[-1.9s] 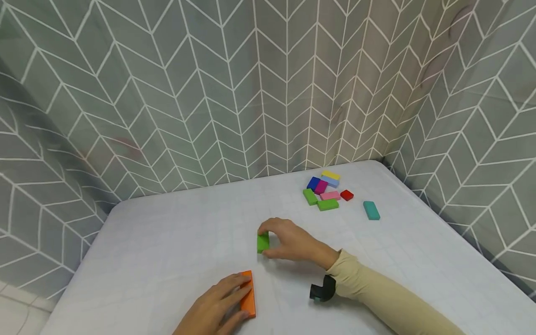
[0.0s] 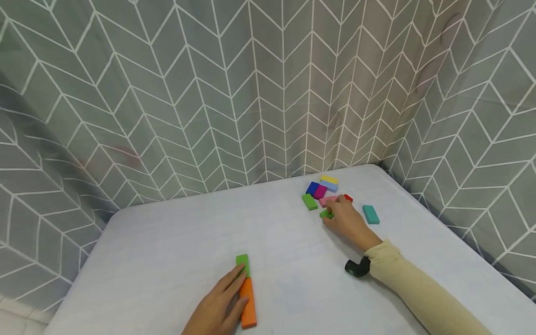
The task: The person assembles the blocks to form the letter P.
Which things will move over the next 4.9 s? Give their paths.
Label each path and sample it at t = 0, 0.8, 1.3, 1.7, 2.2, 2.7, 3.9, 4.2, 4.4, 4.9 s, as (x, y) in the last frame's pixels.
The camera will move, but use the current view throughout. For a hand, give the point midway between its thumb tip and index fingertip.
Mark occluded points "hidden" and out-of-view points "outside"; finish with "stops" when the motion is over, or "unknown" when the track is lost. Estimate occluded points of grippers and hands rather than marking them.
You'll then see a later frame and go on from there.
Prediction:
green rectangular block: (327, 214) (280, 225) (242, 240) (239, 245) stops
green rectangular block: (310, 202) (310, 202) (310, 202) (310, 202) (310, 202) (309, 201) (250, 221) (239, 227) stops
right hand: (325, 218) (278, 228) (238, 244) (235, 248) (238, 248) (302, 205) (247, 223) (234, 229) stops

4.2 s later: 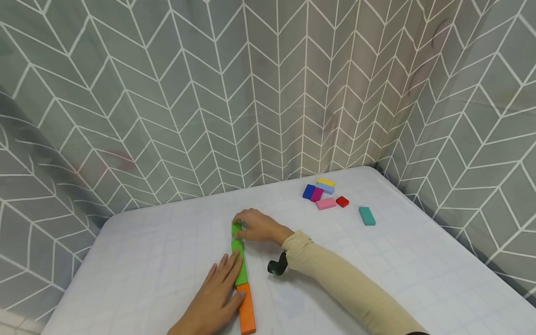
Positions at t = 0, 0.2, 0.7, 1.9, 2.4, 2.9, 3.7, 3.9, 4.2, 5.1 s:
teal rectangular block: (367, 216) (367, 216) (367, 216) (366, 213) (362, 215) (360, 215) (347, 212) (324, 208) (284, 209) (231, 217)
right hand: (231, 232) (229, 234) (230, 235) (358, 214) (361, 217) (359, 218) (346, 214) (324, 210) (282, 210) (226, 218)

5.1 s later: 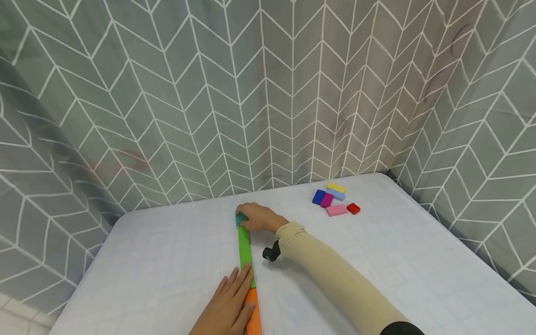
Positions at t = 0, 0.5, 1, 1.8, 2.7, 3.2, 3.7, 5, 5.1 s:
dark blue rectangular block: (319, 197) (319, 197) (319, 197) (319, 199) (267, 205) (253, 211) stops
right hand: (236, 221) (237, 221) (237, 222) (314, 201) (269, 206) (254, 211) (252, 213) (337, 197) (329, 195)

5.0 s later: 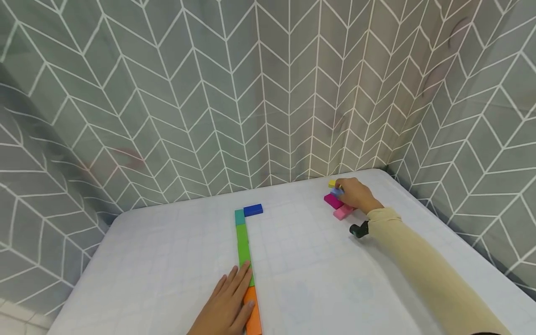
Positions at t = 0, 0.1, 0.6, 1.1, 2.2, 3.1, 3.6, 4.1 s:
light blue rectangular block: (337, 192) (328, 189) (277, 204) (267, 207) (272, 210) (271, 211) hidden hidden
right hand: (336, 193) (327, 191) (276, 206) (259, 208) (268, 213) (263, 215) (258, 214) (257, 212)

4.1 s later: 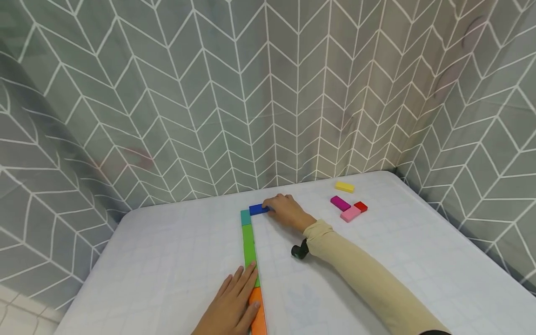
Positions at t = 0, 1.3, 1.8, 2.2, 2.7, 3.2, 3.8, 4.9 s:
magenta rectangular block: (340, 203) hidden (328, 210) (301, 220) (289, 225) stops
pink rectangular block: (351, 213) (351, 213) (351, 213) (351, 213) (351, 213) (350, 218) (333, 228) (282, 243)

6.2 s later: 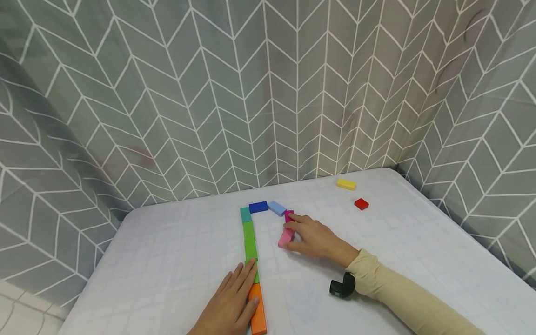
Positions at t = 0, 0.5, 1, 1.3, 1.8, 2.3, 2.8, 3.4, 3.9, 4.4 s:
yellow rectangular block: (346, 184) (346, 184) (343, 184) (319, 202) (281, 248) (279, 255) (280, 254) (280, 254) (280, 254) hidden
small red square block: (361, 204) (361, 204) (361, 204) (361, 204) (361, 204) (361, 204) (361, 204) (349, 211) (266, 253) (263, 258)
right hand: (283, 239) (288, 235) (347, 189) (324, 205) (288, 249) (283, 254) (297, 235) (343, 213) (261, 256) (256, 262)

